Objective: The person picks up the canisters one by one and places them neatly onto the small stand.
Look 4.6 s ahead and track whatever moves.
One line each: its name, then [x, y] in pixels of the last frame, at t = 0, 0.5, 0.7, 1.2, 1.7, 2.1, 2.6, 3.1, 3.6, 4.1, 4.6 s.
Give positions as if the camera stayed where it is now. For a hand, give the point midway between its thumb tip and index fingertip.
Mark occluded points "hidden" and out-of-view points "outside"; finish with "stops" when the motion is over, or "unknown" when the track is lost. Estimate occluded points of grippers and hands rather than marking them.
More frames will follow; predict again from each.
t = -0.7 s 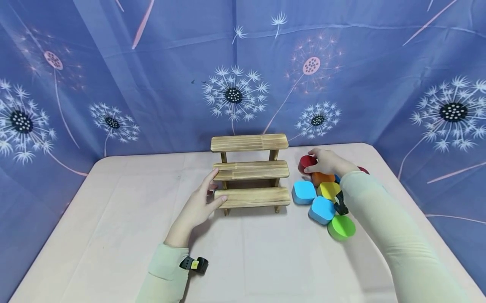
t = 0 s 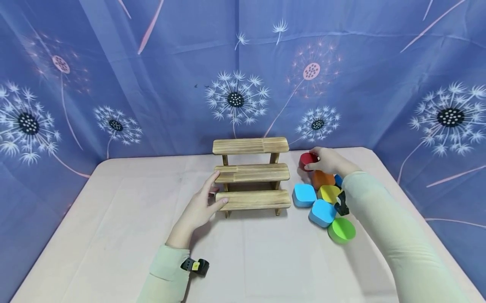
round red canister: [308, 161] [311, 148] [311, 144] [307, 137] [303, 133] [297, 132] [287, 132] [277, 131] [267, 132] [256, 133] [246, 134]
right hand: [311, 160] [313, 145] [313, 142] [311, 135] [305, 131] [300, 129] [289, 128] [280, 127] [269, 126] [258, 128] [247, 128]

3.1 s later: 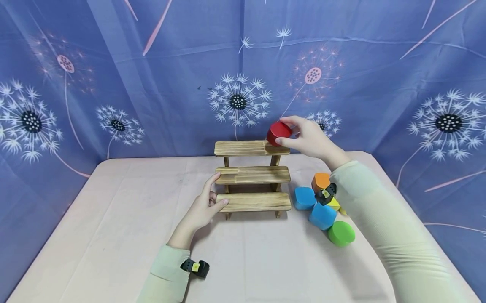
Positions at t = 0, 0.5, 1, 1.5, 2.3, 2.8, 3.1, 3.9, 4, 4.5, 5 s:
round red canister: [279, 134] [269, 135] [258, 136] [248, 136] [236, 137] [232, 141] stops
right hand: [281, 129] [271, 129] [260, 130] [249, 130] [237, 131] [234, 136] [235, 136] [238, 139] stops

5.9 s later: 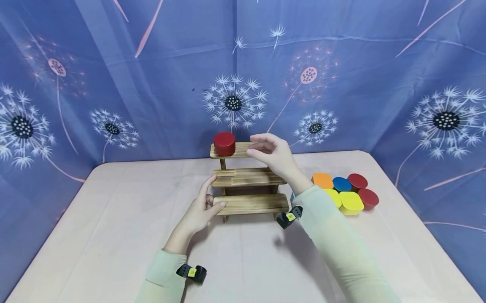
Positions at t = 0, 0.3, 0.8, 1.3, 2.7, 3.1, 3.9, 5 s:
right hand: [252, 145] [262, 148] [282, 153] [302, 156] [345, 170] [352, 172] [359, 176] [362, 173]

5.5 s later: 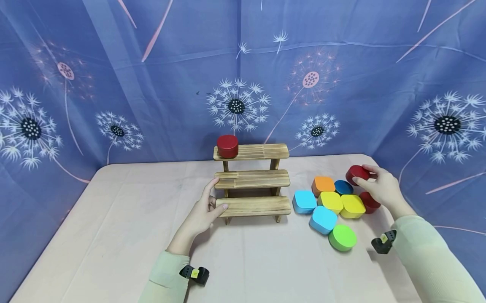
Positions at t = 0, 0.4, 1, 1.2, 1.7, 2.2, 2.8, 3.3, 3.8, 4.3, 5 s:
round red canister: [357, 175] [353, 173] [344, 166] [340, 164] [327, 158] [311, 154] [292, 150] [279, 149] [268, 148] [260, 147] [251, 147]
right hand: [361, 171] [358, 168] [349, 162] [345, 160] [331, 154] [314, 150] [295, 147] [282, 145] [271, 143] [261, 142] [253, 143]

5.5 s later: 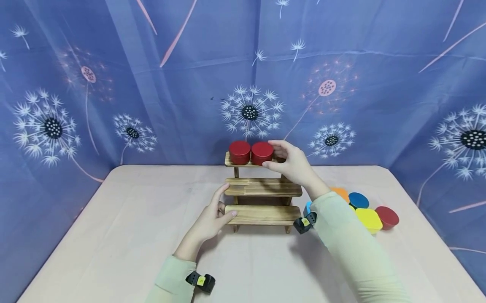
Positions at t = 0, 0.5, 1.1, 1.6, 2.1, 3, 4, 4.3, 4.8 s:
right hand: [268, 152] [268, 152] [263, 153] [274, 153] [303, 156] [345, 174] [359, 193] stops

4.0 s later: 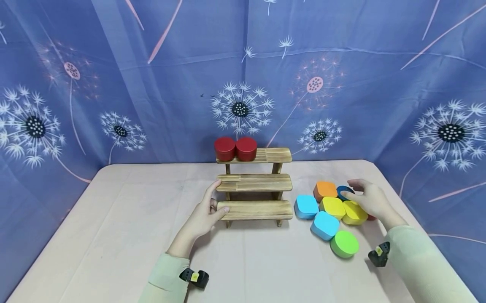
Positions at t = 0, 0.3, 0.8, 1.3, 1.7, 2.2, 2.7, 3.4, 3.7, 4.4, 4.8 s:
round dark blue canister: [345, 192] [345, 192] [346, 192] [347, 189] [348, 184] [343, 177] [337, 172] [325, 163] [316, 159] [295, 154] [286, 153]
right hand: [346, 186] [345, 188] [346, 189] [347, 185] [349, 179] [345, 172] [339, 167] [326, 157] [316, 153] [295, 147] [285, 146]

